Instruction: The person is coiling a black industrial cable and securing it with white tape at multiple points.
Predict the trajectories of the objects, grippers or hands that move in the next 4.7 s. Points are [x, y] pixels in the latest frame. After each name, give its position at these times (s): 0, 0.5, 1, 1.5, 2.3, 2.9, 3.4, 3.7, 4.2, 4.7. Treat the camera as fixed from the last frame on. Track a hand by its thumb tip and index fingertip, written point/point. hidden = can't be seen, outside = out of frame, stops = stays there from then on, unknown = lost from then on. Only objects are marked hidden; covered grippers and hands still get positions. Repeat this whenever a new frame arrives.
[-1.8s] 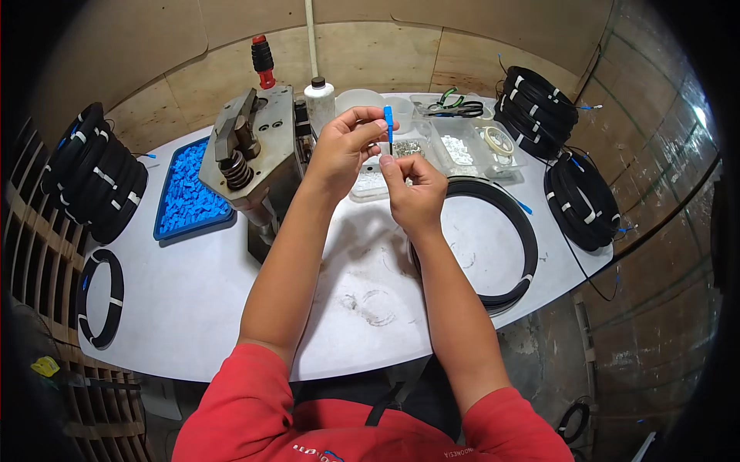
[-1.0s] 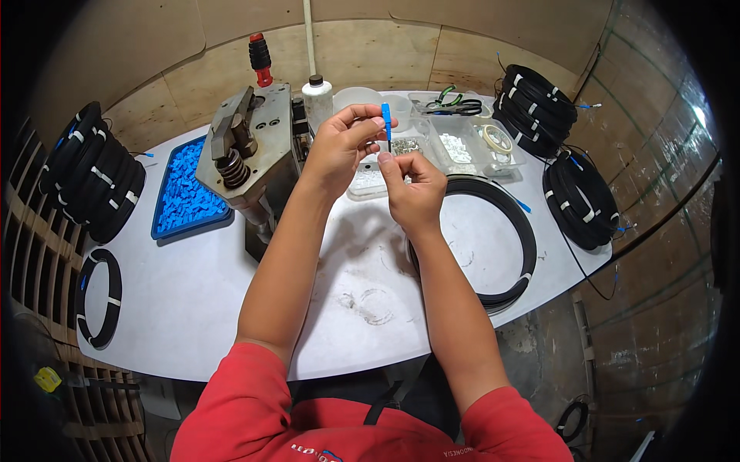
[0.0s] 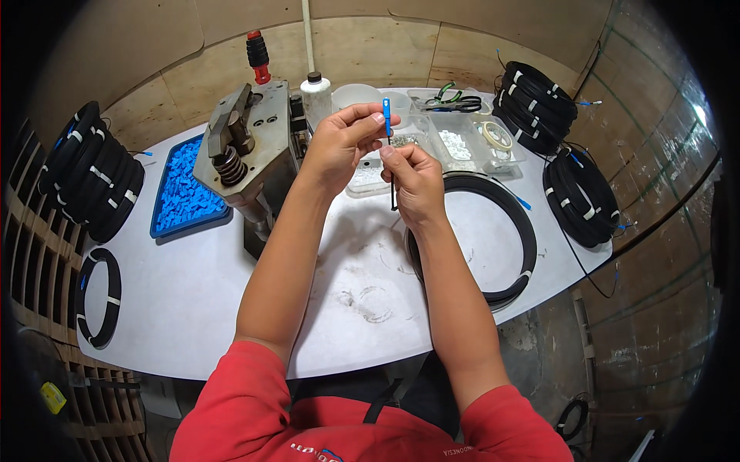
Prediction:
blue cable connector: [386, 112] [383, 113] [387, 114] [384, 114] [384, 114] [385, 112] [387, 116] [389, 116] [389, 117] [404, 107]
left hand: [378, 115]/[386, 110] [376, 117]/[385, 114] [377, 120]/[387, 118] [374, 118]/[384, 118] [374, 121]/[382, 120] [377, 120]/[382, 105] [377, 120]/[393, 113] [377, 122]/[394, 116] [377, 121]/[391, 119] [369, 126]/[373, 131]
right hand: [383, 148]/[386, 162] [381, 150]/[384, 163] [381, 150]/[383, 166] [379, 151]/[383, 166] [380, 151]/[379, 162] [379, 155]/[379, 159] [377, 156]/[387, 161] [377, 155]/[387, 160] [378, 155]/[382, 162] [398, 143]/[386, 148]

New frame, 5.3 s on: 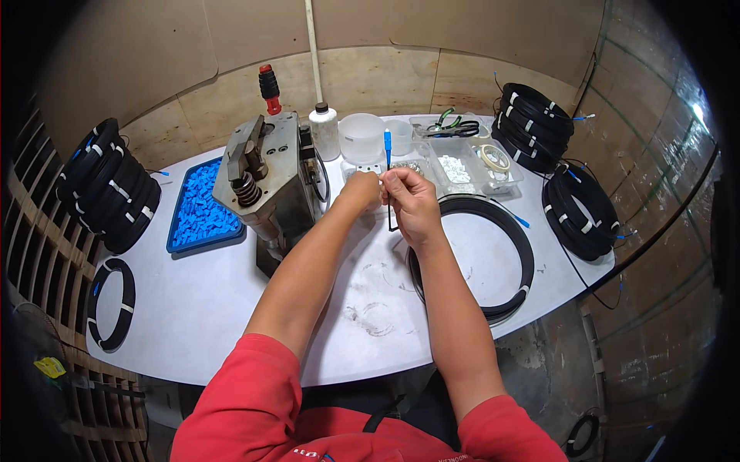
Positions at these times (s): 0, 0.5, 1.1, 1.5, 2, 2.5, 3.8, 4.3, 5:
left hand: [373, 199]/[372, 194] [375, 150]/[374, 145] [359, 129]/[364, 125] [361, 132]/[366, 133] [358, 128]/[363, 129] [360, 128]/[368, 127] [371, 138]/[378, 128] [381, 148]/[383, 128] [378, 145]/[380, 123]

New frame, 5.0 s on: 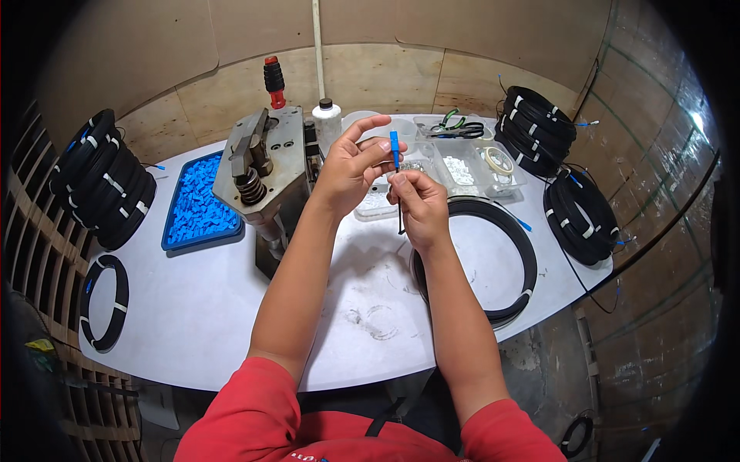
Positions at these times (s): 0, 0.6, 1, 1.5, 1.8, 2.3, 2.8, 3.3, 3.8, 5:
left hand: [387, 143]/[388, 121] [384, 146]/[393, 138] [388, 147]/[401, 149] [387, 147]/[400, 153] [390, 148]/[400, 156] [389, 149]/[397, 156] [386, 154]/[389, 148] [393, 146]/[388, 140] [398, 148]/[394, 143] [392, 148]/[395, 142]

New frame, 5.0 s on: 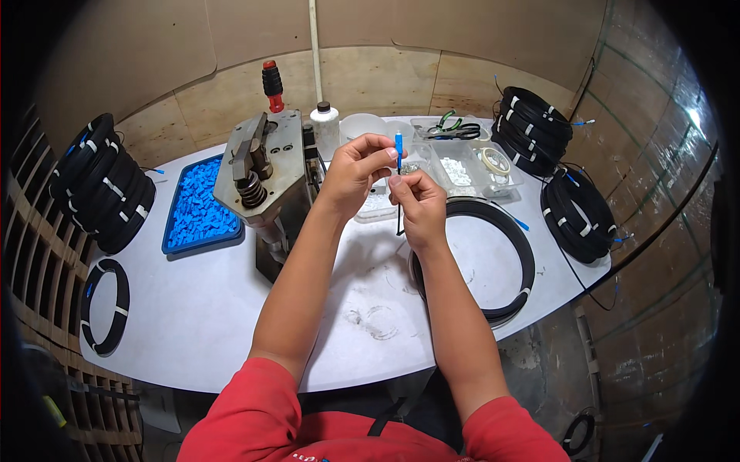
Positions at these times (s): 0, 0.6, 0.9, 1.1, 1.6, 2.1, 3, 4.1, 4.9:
black cable coil: [473, 260] [473, 260] [473, 260] [474, 259] [474, 255] [477, 256] [476, 259] [487, 263] [508, 257]
blue cable connector: [399, 144] [488, 212] [521, 261] [515, 261] hidden hidden hidden hidden hidden
left hand: [390, 151]/[392, 146] [414, 157]/[419, 162] [465, 238]/[459, 233] [453, 283]/[446, 266] [439, 311]/[435, 276] [436, 303]/[434, 278] [433, 297]/[436, 279] [442, 292]/[454, 234] [503, 217]/[508, 199]
right hand: [392, 178]/[394, 187] [460, 227]/[462, 232] [489, 261]/[493, 259] [491, 269]/[498, 267] [498, 278]/[519, 265] [447, 298]/[460, 287] [441, 301]/[459, 297] [473, 312]/[489, 303] [589, 254]/[571, 269]

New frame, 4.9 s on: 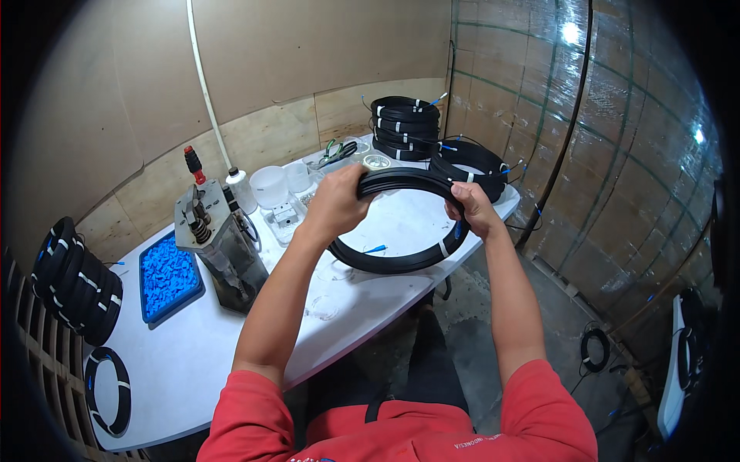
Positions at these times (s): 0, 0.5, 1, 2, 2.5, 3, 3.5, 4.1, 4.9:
black cable coil: [397, 221] [401, 214] [411, 195] [387, 207] [394, 208] [399, 206] [396, 207] [393, 210] [386, 208]
left hand: [369, 191]/[367, 178] [378, 181]/[366, 169] [386, 163]/[370, 155] [359, 180]/[343, 173] [368, 177]/[360, 163] [367, 177]/[358, 155] [358, 181]/[351, 174] [378, 179]/[364, 176] [368, 176]/[363, 167]
right hand: [451, 184]/[451, 205] [422, 185]/[430, 177] [429, 152]/[431, 143] [389, 178]/[390, 160] [400, 181]/[406, 168] [405, 179]/[399, 155] [404, 176]/[400, 154] [412, 178]/[410, 163] [399, 181]/[384, 150]

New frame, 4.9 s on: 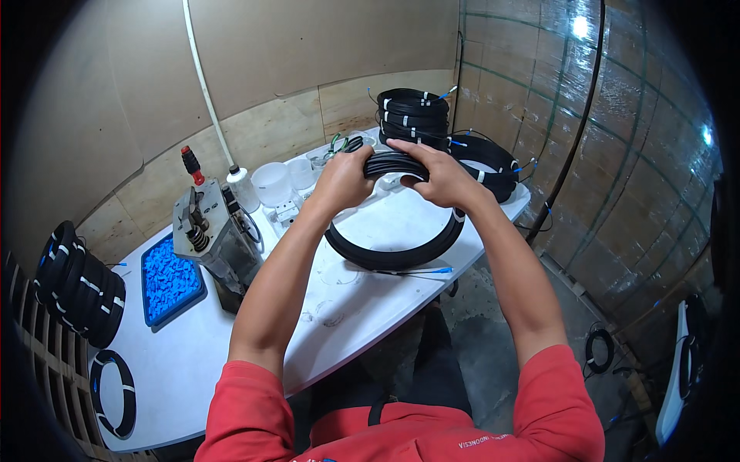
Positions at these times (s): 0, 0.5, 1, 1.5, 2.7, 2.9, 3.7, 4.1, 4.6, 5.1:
white tape roll: hidden hidden hidden hidden hidden hidden [376, 147] [384, 159] [391, 154] [389, 122]
left hand: [375, 175]/[369, 165] [378, 173]/[378, 162] [375, 172]/[372, 162] [377, 173]/[370, 165] [386, 177]/[364, 170] [386, 178]/[365, 170] [363, 190]/[356, 182] [379, 216]/[358, 201] [393, 199]/[362, 198] [405, 168]/[379, 148]
right hand: [408, 181]/[392, 148] [408, 162]/[396, 151] [401, 178]/[393, 157] [414, 182]/[397, 153] [407, 172]/[399, 157] [412, 173]/[400, 157] [406, 182]/[399, 164] [403, 163]/[398, 160] [399, 157]/[397, 157] [404, 130]/[400, 124]

